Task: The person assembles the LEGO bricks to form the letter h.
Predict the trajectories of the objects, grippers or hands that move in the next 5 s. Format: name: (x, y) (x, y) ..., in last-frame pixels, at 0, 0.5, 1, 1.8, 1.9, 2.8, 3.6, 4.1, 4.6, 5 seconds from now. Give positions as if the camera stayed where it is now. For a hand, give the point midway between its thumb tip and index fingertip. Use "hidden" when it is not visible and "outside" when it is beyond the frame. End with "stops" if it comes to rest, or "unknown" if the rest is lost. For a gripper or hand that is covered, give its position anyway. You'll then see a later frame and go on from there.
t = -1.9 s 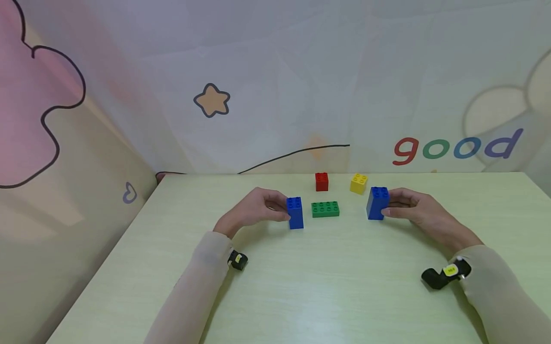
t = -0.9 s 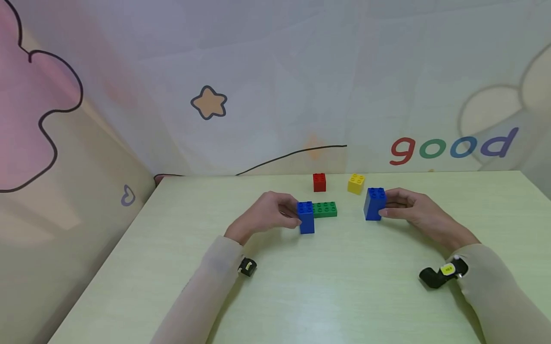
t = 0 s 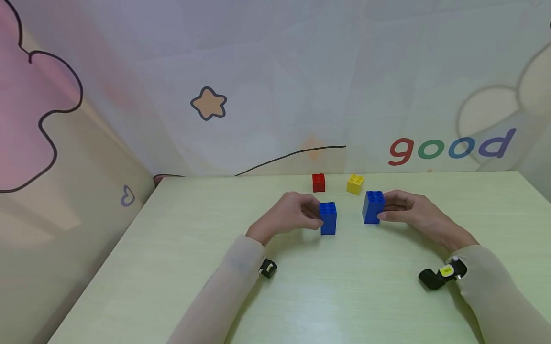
tall blue LEGO brick: (328, 218) (340, 217) (348, 214) stops
left hand: (322, 216) (332, 214) (340, 212) (343, 211) (343, 211) (342, 207) (317, 202) (316, 205) (316, 202) (318, 196)

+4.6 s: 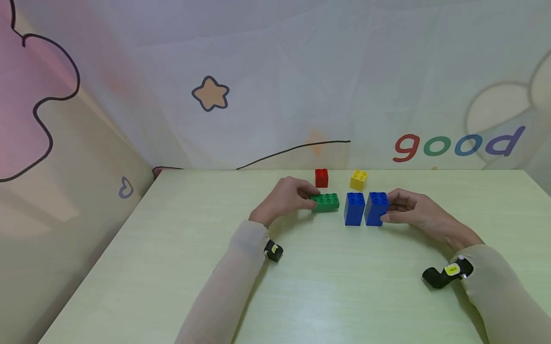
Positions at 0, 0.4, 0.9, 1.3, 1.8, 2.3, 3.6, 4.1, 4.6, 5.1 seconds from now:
flat green LEGO brick: (325, 202) (329, 194) (333, 188) (336, 184) (351, 185) (361, 188) (367, 193) stops
left hand: (318, 198) (321, 192) (323, 187) (327, 183) (339, 183) (349, 186) (355, 192) stops

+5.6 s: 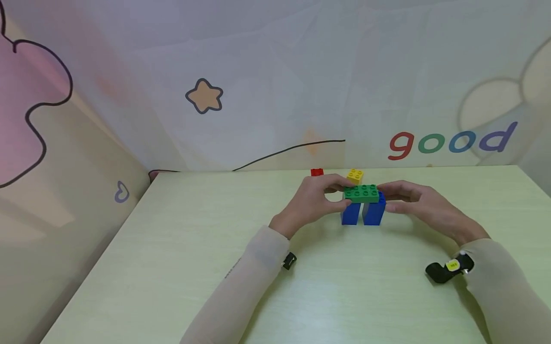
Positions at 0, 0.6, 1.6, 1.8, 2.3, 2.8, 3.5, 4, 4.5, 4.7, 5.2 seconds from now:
left hand: (350, 193) (349, 191) (349, 191) (349, 192) (349, 192) (347, 193) (339, 185) (337, 167) (349, 166) (352, 167) (355, 171)

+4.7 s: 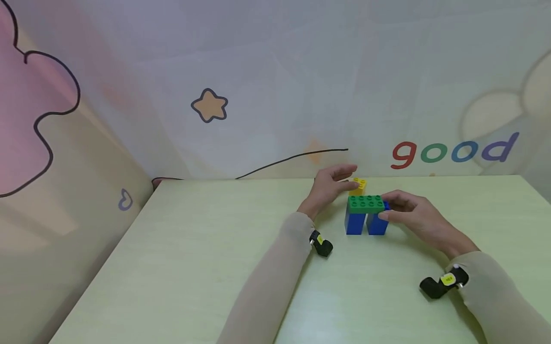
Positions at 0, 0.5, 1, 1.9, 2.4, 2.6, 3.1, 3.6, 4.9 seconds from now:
small yellow LEGO brick: (359, 187) (359, 187) (360, 185) (356, 173) (357, 172) (357, 174) (358, 183) (358, 186) (360, 191)
left hand: (355, 175) (358, 179) (358, 182) (350, 171) (350, 168) (350, 171) (351, 178) (351, 182) (353, 187)

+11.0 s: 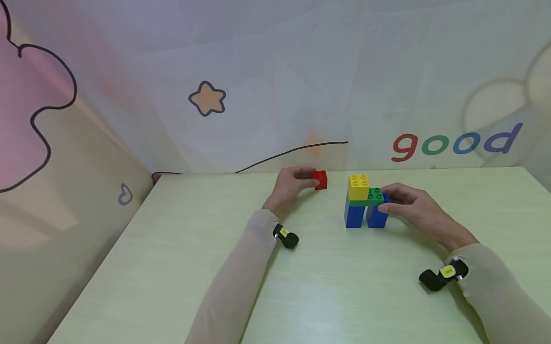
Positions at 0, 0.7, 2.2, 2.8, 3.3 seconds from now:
small red LEGO brick: (320, 180) (325, 173) (357, 166) (359, 168) (360, 170)
left hand: (317, 176) (321, 169) (348, 161) (350, 165) (350, 167)

